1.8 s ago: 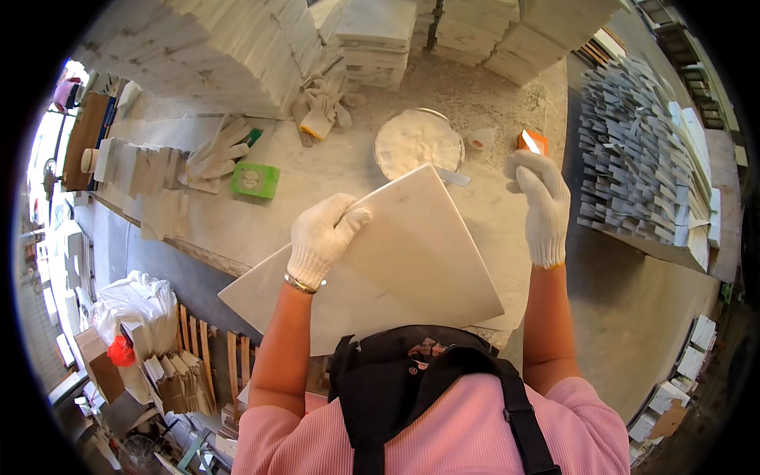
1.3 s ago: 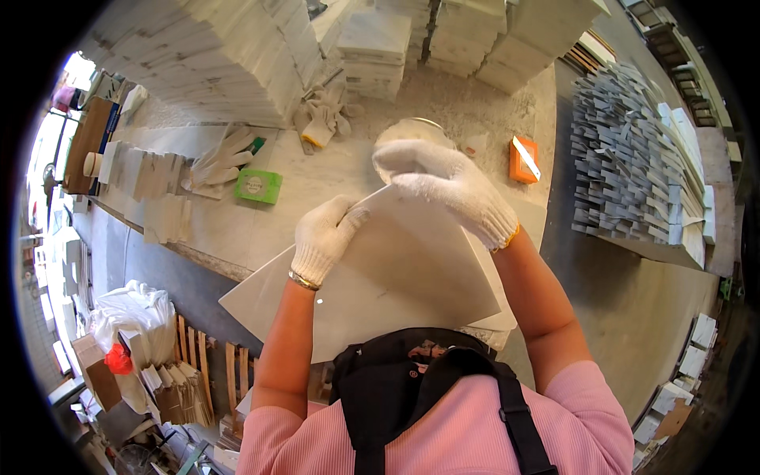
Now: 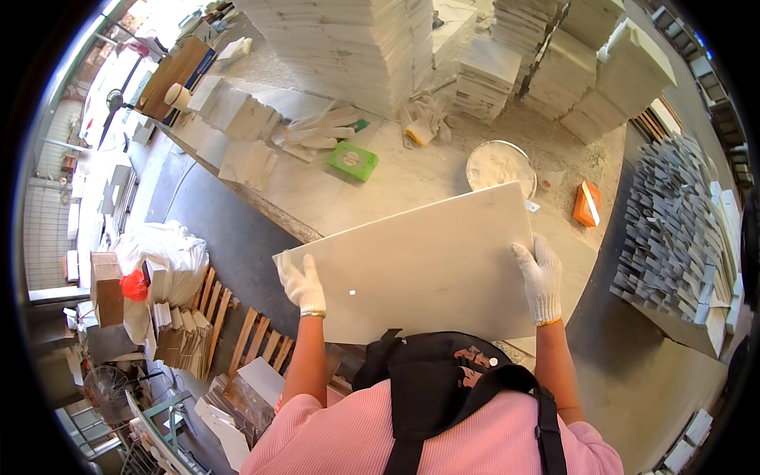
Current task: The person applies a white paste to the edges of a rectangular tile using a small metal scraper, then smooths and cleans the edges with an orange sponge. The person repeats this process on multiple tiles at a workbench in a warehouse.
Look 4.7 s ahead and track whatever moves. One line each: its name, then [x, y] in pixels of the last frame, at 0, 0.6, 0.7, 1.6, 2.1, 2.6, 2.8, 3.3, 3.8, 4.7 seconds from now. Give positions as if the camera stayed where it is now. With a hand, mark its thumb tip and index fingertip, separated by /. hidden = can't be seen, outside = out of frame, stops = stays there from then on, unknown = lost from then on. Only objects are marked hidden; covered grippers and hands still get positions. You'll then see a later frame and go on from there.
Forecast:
large white marble tile: [416, 275] [414, 251] [423, 253] [454, 277] [459, 264] [460, 274] [461, 273] [469, 288] stops
short metal scraper blade: [526, 200] [526, 200] [526, 200] [526, 200] [526, 200] [526, 200] [526, 200] [526, 200] [571, 211] [598, 293]
left hand: [308, 258]/[285, 252] [295, 276]/[312, 278] [288, 272]/[305, 275] [340, 236]/[344, 234] [366, 214]/[358, 208] [360, 197]/[349, 203] [371, 183]/[358, 191] [497, 280]/[498, 247] [487, 271]/[488, 233] [522, 263]/[514, 234]
right hand: [516, 246]/[519, 244] [518, 244]/[526, 255] [526, 262]/[531, 273] [576, 328]/[570, 323] [579, 323]/[572, 321] [580, 328]/[573, 325] [579, 329]/[573, 325] [547, 216]/[557, 206] [577, 217]/[574, 204] [603, 291]/[597, 283]

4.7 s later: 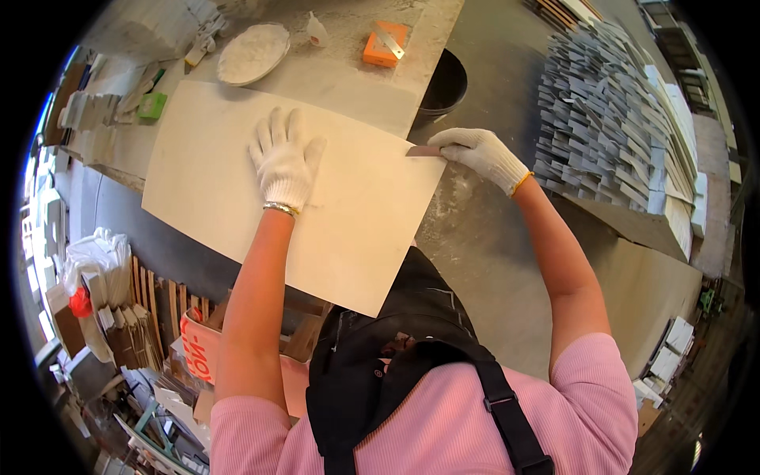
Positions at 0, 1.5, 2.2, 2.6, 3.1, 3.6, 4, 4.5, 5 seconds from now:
short metal scraper blade: [426, 151] [411, 179] [421, 157] [407, 231] [421, 216] [463, 132] [407, 135] [387, 83] [258, 59]
left hand: [314, 143]/[292, 112] [297, 145]/[277, 117] [296, 143]/[276, 116] unknown
right hand: [447, 152]/[437, 144] [447, 183]/[418, 171] [450, 165]/[427, 149] [437, 225]/[413, 218] [426, 210]/[410, 205] [482, 143]/[471, 139] [425, 140]/[416, 143] [412, 101]/[399, 85] [270, 55]/[269, 55]

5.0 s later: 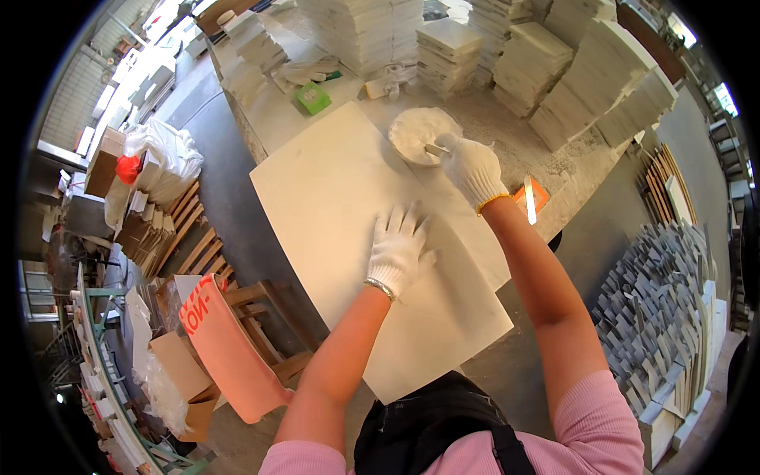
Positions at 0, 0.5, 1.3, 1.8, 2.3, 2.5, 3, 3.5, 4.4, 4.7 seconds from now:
large white marble tile: [368, 243] [368, 243] [368, 243] [368, 243] [368, 243] [368, 243] [368, 243] [368, 243] [367, 257] [376, 272]
long metal scraper blade: [530, 199] [530, 199] [506, 233] [505, 244] stops
orange sanding sponge: [531, 199] [531, 199] [531, 199] [531, 199] [537, 219] [536, 308] [515, 313] [511, 307] [485, 348] [493, 367]
right hand: [445, 149]/[442, 147] [530, 188]/[547, 179] [520, 249]/[516, 233] [534, 230]/[531, 211] [535, 243]/[530, 207] [537, 306]/[532, 278] [515, 311]/[510, 289] [509, 307]/[508, 285] [500, 344]/[471, 326] [499, 366]/[479, 346]

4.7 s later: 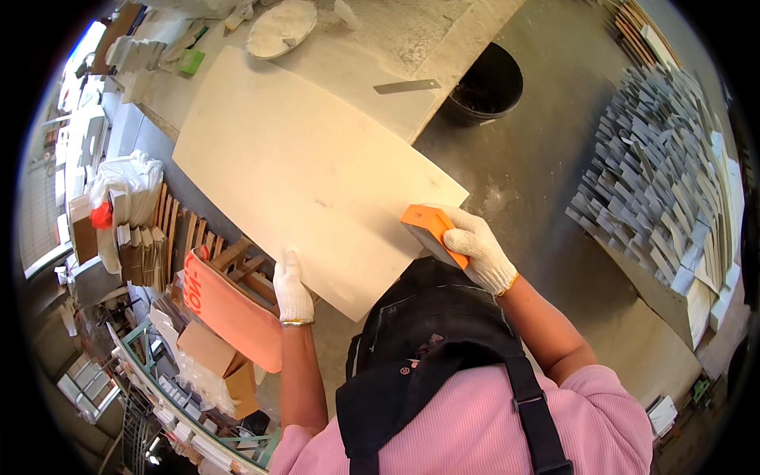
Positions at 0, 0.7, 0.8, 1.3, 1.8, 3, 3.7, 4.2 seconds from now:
orange sanding sponge: [436, 235] [464, 185] [455, 175] [455, 175] [461, 187] [463, 184] [489, 169] [483, 211]
left hand: [288, 250]/[296, 242] [323, 120]/[298, 89] [326, 114]/[300, 85] [325, 116]/[299, 86] [324, 117]/[297, 88] [323, 115]/[299, 85] [326, 111]/[302, 82] [330, 110]/[305, 82]
right hand: [443, 232]/[420, 214] [463, 180]/[457, 164] [451, 175]/[447, 161] [453, 181]/[449, 159] [456, 186]/[452, 159] [459, 183]/[455, 157] [493, 163]/[483, 157] [487, 205]/[490, 190]

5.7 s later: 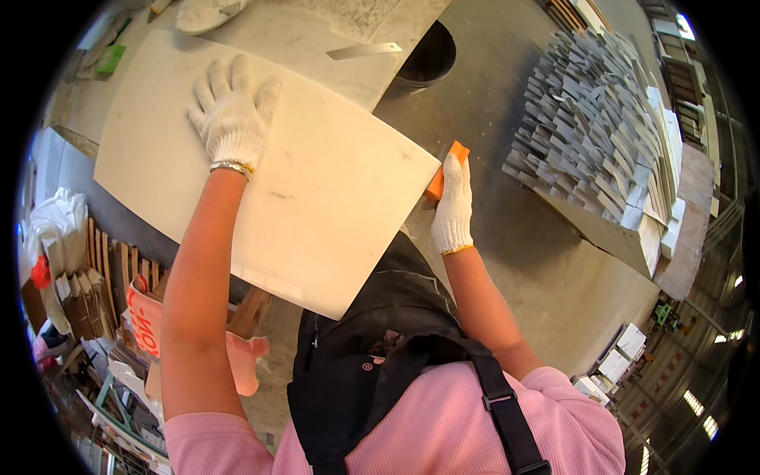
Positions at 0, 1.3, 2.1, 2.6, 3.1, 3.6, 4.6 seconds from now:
orange sanding sponge: [445, 172] [435, 180] [400, 197] [398, 209] [423, 165] [438, 153] [440, 149]
left hand: [270, 84]/[240, 59] [257, 85]/[231, 60] [238, 86]/[218, 60] [237, 87]/[216, 61] [244, 86]/[220, 58] unknown
right hand: [454, 162]/[452, 152] [454, 169]/[431, 168] [404, 199]/[422, 171] [398, 208]/[427, 175] [421, 169]/[442, 151] [444, 149]/[462, 140] [446, 148]/[459, 136]

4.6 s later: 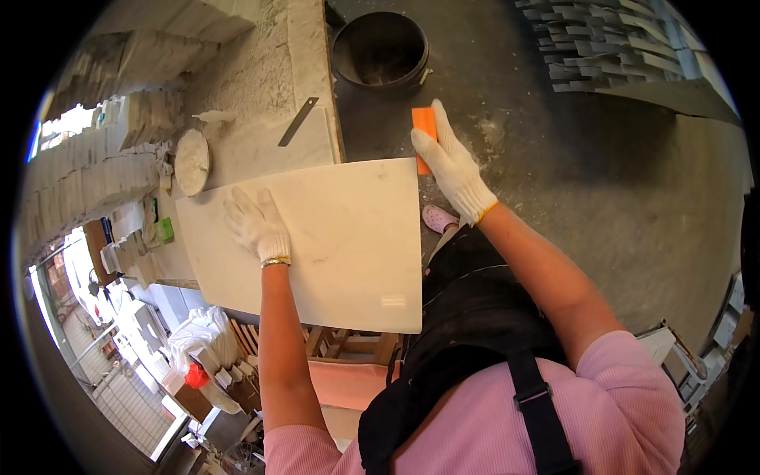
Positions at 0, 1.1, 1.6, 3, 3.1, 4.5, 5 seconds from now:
orange sanding sponge: [425, 140] [427, 142] [431, 190] [426, 206] [425, 181] [393, 135] [396, 150]
right hand: [419, 141]/[442, 110] [418, 157]/[444, 120] [419, 196]/[446, 147] [434, 239]/[417, 199] [431, 225]/[416, 184] [395, 147]/[372, 121] [407, 164]/[368, 136]

